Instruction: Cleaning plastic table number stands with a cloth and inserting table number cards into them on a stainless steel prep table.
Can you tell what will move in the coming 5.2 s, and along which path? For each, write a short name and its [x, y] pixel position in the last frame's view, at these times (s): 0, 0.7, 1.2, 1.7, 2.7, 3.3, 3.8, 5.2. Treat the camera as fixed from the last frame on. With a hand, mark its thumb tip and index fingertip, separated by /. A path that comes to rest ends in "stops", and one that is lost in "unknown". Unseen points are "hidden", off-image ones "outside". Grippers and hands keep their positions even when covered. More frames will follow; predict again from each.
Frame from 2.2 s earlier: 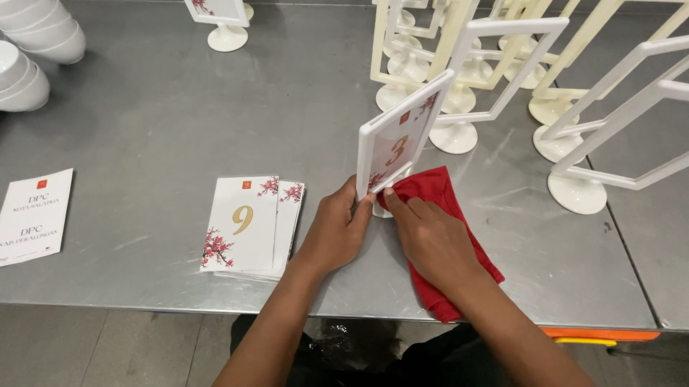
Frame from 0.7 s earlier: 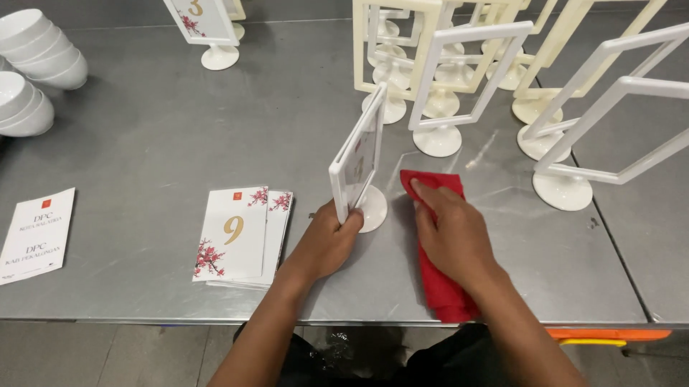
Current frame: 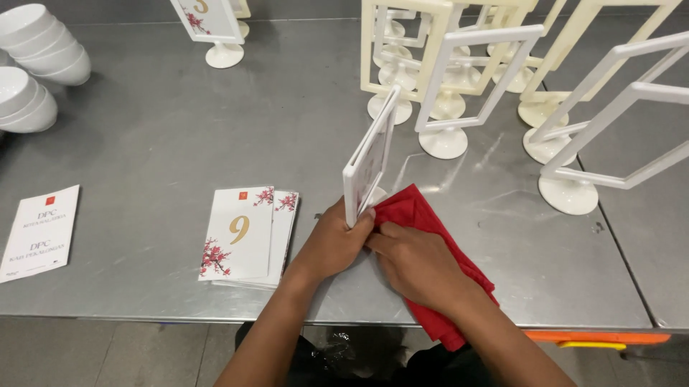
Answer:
white stand with number 3 card: [371, 161] [383, 155] [387, 154] [389, 151] [384, 157] [381, 163] [374, 165] [371, 164]
red cloth: [436, 261] [389, 287] [396, 299] [385, 308] [382, 315] [408, 308] [445, 255] [446, 251]
left hand: [367, 209]/[371, 196] [370, 221]/[364, 171] [364, 224]/[362, 174] [365, 224]/[363, 175] [367, 228]/[360, 176] [366, 223]/[363, 174] [369, 229]/[365, 171] [373, 213]/[366, 180]
right hand: [383, 249]/[367, 246] [362, 225]/[369, 222] [355, 222]/[365, 242] [356, 209]/[360, 243] [361, 226]/[368, 253] [389, 228]/[397, 248] [393, 212]/[390, 199] [400, 224]/[383, 217]

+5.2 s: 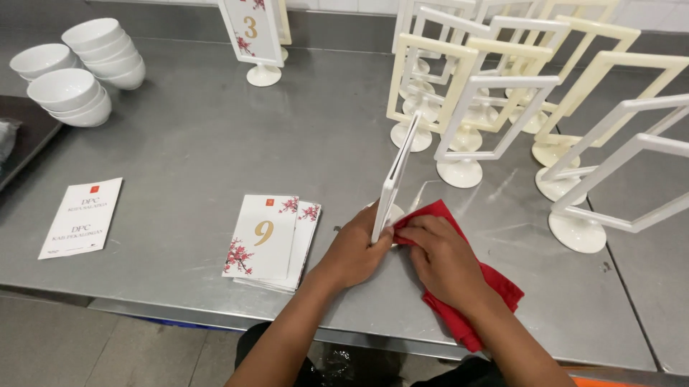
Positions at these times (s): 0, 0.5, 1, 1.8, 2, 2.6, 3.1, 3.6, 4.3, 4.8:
white stand with number 3 card: [394, 185] [364, 157] [366, 157] [377, 166] [378, 166] [381, 163] [383, 164] stops
red cloth: [458, 274] [472, 271] [470, 270] [462, 282] [438, 261] [408, 250] [411, 245] [405, 239] [402, 239] [396, 237]
left hand: [393, 230]/[387, 199] [351, 193]/[354, 178] [344, 182]/[346, 177] [365, 193]/[371, 181] [377, 179]/[381, 175] [373, 179]/[386, 189] [373, 178]/[390, 188] [372, 179]/[389, 188] [372, 181]/[389, 190] [375, 183]/[391, 193]
right hand: [415, 244]/[400, 236] [443, 232]/[430, 213] [432, 237]/[425, 217] [434, 232]/[421, 215] [425, 194]/[421, 187] [402, 166]/[396, 174] [405, 162]/[401, 171] stops

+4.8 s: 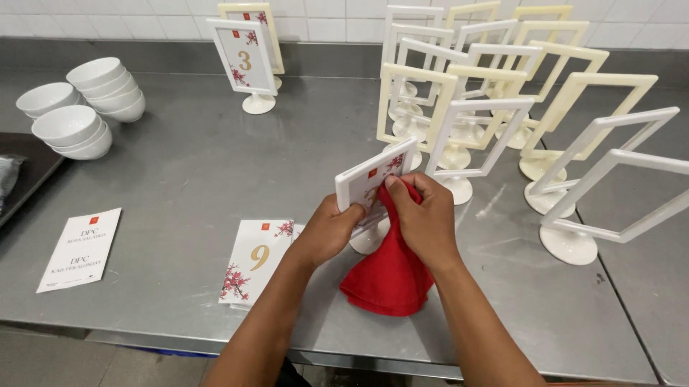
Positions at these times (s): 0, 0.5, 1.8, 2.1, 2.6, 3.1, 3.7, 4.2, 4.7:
red cloth: [390, 258] [391, 257] [398, 247] [385, 259] [385, 261] [384, 265] [396, 271] [401, 267] [399, 262]
right hand: [394, 181]/[389, 190] [396, 182]/[389, 191] [416, 179]/[422, 173] [385, 201]/[379, 191] [385, 198]/[377, 190] [388, 201]/[380, 194] [386, 210]/[376, 203] [380, 210]/[369, 205] [383, 205]/[372, 199]

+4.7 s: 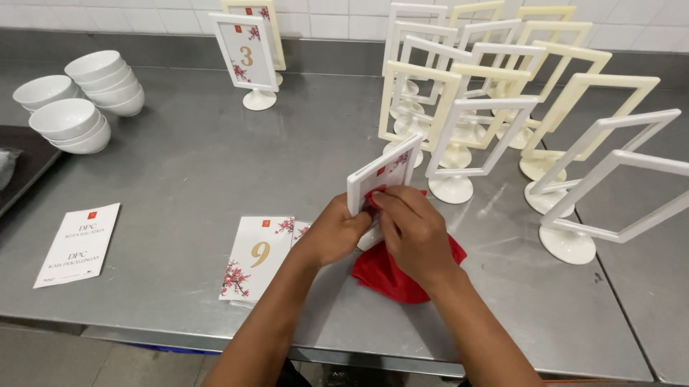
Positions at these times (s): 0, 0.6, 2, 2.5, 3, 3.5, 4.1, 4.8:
red cloth: [401, 258] [398, 255] [412, 263] [411, 264] [414, 271] [416, 277] [424, 280] [439, 274]
left hand: [366, 214]/[381, 221] [371, 208]/[390, 215] [371, 212]/[388, 219] [371, 214]/[389, 219] [376, 215]/[395, 220] [380, 220]/[392, 208] [378, 232]/[384, 226] [374, 228]/[381, 225]
right hand: [385, 201]/[375, 195] [391, 193]/[383, 185] [386, 213]/[380, 207] [384, 213]/[378, 208] [382, 224]/[375, 220] [380, 242]/[381, 219] [385, 254]/[380, 229] [427, 228]/[422, 205]

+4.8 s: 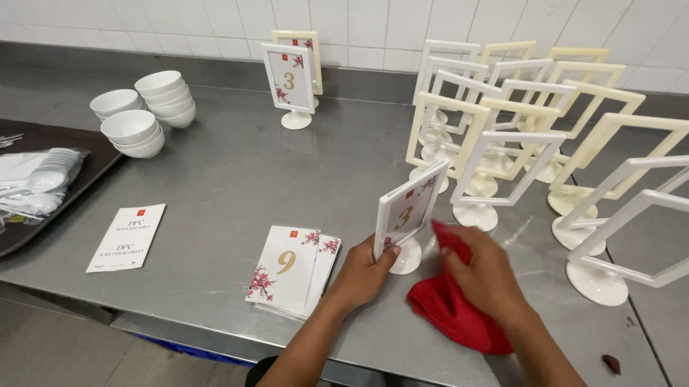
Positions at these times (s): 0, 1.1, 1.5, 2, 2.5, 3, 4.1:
red cloth: [456, 296] [445, 313] [440, 286] [445, 314] [439, 322] [450, 294] [443, 302]
left hand: [395, 243]/[402, 242] [394, 246]/[396, 235] [397, 251]/[400, 247] [386, 241]/[363, 211] [423, 258]/[398, 222] [393, 259]/[402, 249] [386, 268]/[400, 258]
right hand: [446, 249]/[443, 227] [433, 272]/[420, 255] [439, 241]/[437, 214] [434, 268]/[423, 243] [417, 286]/[400, 264] [432, 257]/[418, 238] [411, 284]/[396, 273]

